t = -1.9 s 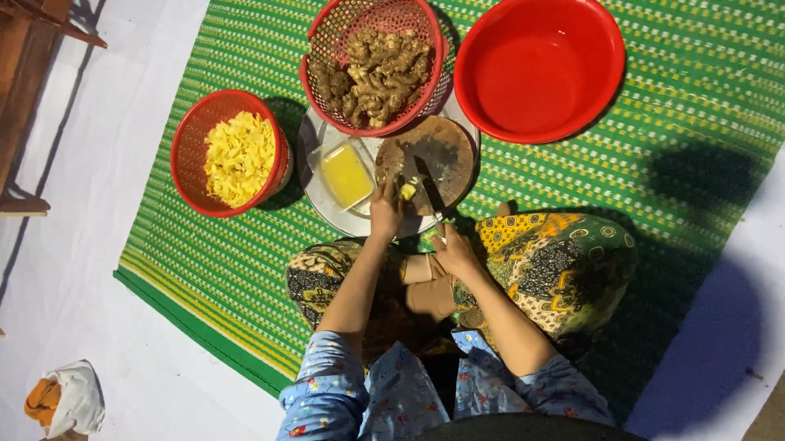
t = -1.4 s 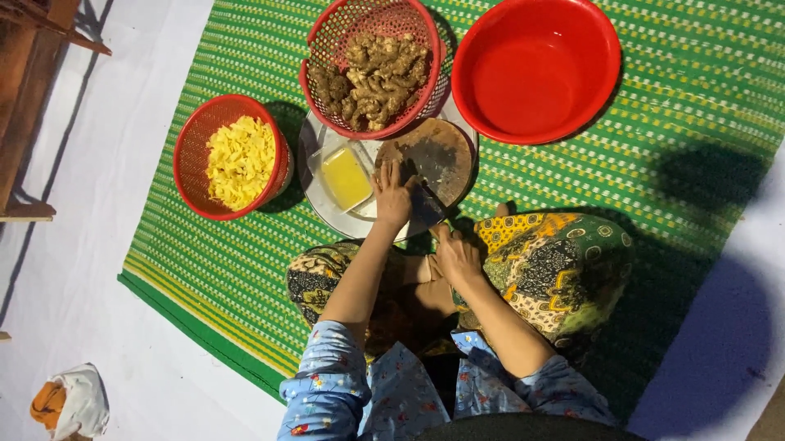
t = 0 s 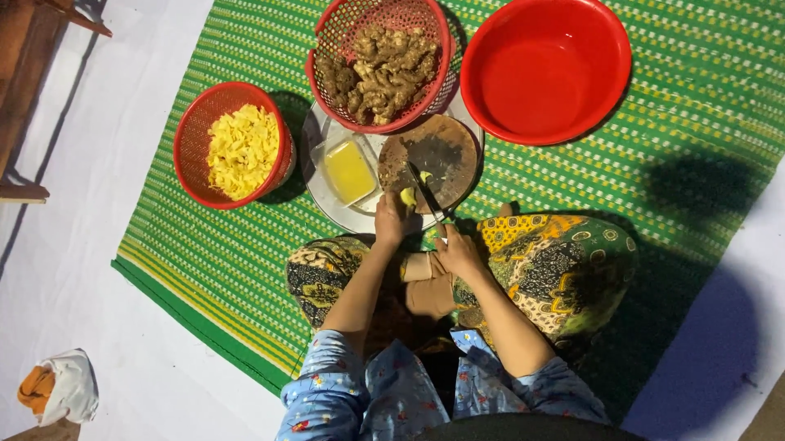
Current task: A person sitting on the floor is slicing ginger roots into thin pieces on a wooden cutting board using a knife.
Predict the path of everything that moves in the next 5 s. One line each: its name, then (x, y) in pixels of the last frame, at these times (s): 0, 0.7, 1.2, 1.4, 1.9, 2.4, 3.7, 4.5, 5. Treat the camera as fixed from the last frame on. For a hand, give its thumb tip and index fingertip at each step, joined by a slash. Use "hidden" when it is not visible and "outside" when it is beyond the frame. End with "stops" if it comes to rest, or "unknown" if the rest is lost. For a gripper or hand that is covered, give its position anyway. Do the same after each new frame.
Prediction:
green-handled kitchen knife: (428, 200) (415, 206) (419, 208) (418, 206) (419, 205) (420, 204) (412, 194) (422, 202) (427, 210)
left hand: (413, 207)/(397, 195) (396, 204)/(399, 199) (405, 203)/(403, 202) stops
right hand: (434, 241)/(442, 232) (440, 246)/(444, 235) (441, 252)/(449, 252) (440, 248)/(447, 248) (437, 242)/(444, 241) (443, 263)/(445, 246) (440, 241)/(437, 226) (446, 249)/(445, 234) (453, 252)/(454, 247)

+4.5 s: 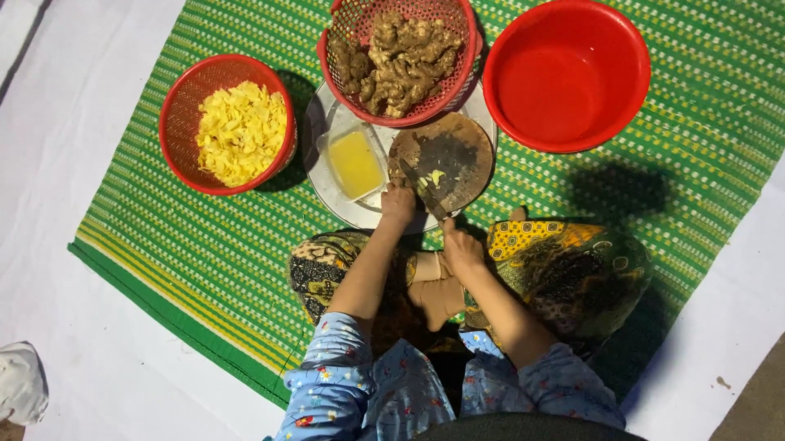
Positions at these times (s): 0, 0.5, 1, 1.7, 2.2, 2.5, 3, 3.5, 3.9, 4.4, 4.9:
right hand: (451, 246)/(451, 230) (461, 248)/(461, 244) (452, 246)/(457, 245) (449, 243)/(453, 245) (446, 251)/(449, 239) (447, 236)/(444, 225) (449, 235)/(457, 225) (445, 246)/(451, 243) stops

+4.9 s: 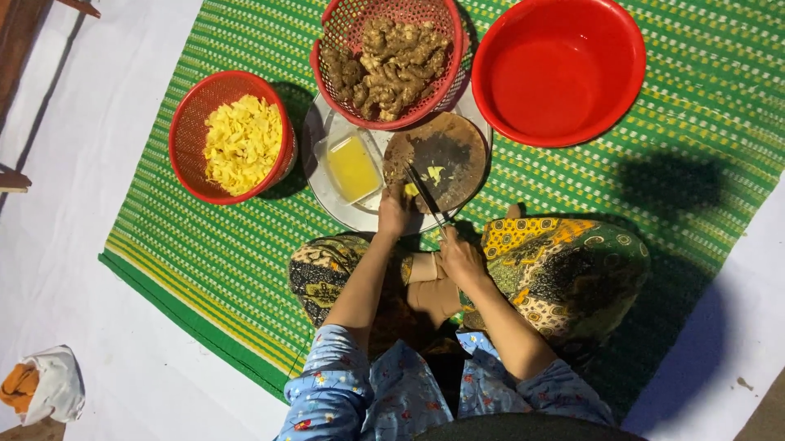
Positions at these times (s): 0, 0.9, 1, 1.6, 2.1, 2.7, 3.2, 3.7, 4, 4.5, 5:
left hand: (412, 195)/(404, 185) (409, 201)/(408, 201) (408, 202)/(408, 201) (408, 202)/(406, 192) (408, 205)/(406, 184) (408, 201)/(409, 198) (408, 206)/(408, 192) stops
right hand: (440, 244)/(444, 238) (449, 254)/(450, 255) (449, 249)/(451, 249) (452, 249)/(450, 240) (450, 247)/(450, 234) (452, 251)/(451, 238) (454, 250)/(454, 233) (455, 253)/(454, 245) (455, 254)/(454, 245) (450, 240)/(448, 231) (461, 252)/(458, 240)

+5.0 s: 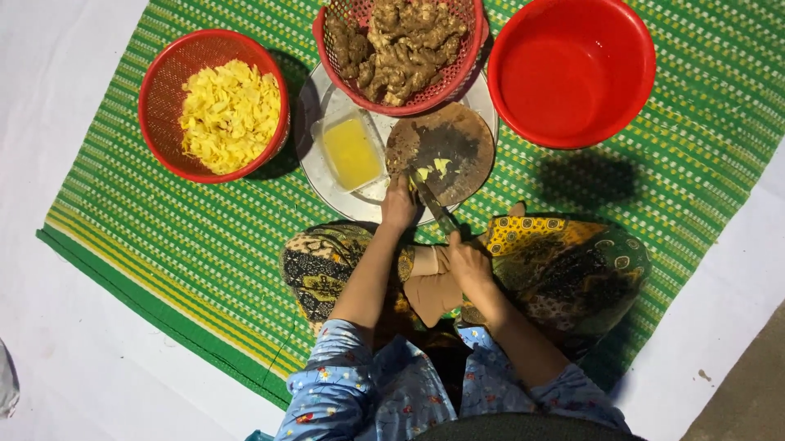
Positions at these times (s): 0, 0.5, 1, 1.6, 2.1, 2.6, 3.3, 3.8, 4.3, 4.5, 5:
green-handled kitchen knife: (437, 208) (435, 208) (433, 205) (435, 208) (427, 191) (428, 198) (423, 190) (423, 190) (431, 199) (442, 190) (430, 205)
right hand: (460, 252)/(457, 240) (456, 262)/(452, 249) (454, 250)/(452, 236) (454, 254)/(454, 247) (447, 231)/(446, 225) (449, 241)/(449, 238) (447, 239)/(441, 231) (447, 233)/(441, 226) (453, 242)/(451, 230) (462, 238)/(461, 233) (455, 249)/(451, 243)

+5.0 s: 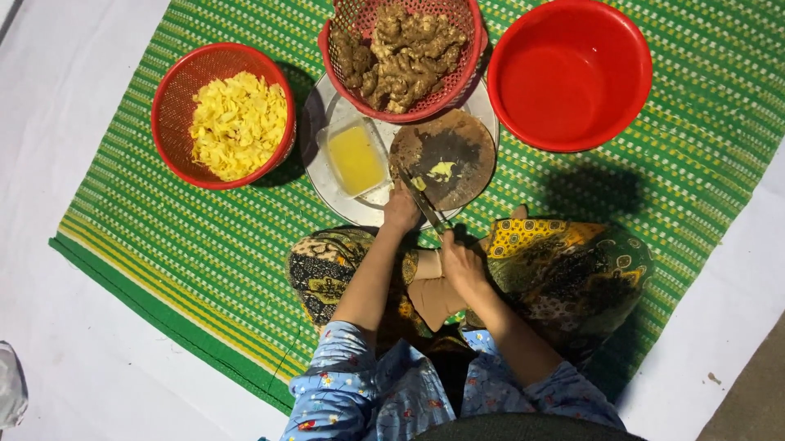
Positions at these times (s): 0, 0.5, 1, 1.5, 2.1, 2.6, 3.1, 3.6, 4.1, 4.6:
right hand: (452, 250)/(448, 244) (451, 250)/(447, 240) (447, 251)/(442, 241) (447, 242)/(444, 230) (443, 238)/(441, 230) (450, 249)/(447, 241) (450, 252)/(446, 246) (446, 250)/(441, 240) (443, 237)/(440, 232) (443, 239)/(438, 229)

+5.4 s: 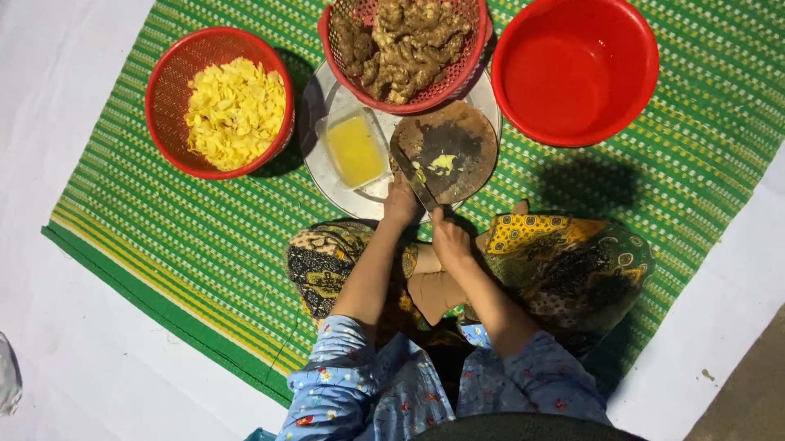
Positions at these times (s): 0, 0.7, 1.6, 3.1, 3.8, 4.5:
green-handled kitchen knife: (417, 185) (415, 181) (440, 192) (421, 194) stops
right hand: (442, 227)/(437, 220) (437, 223)/(433, 217) (452, 229)/(452, 223) (448, 242)/(443, 233) (444, 233)/(438, 224) (442, 236)/(438, 227)

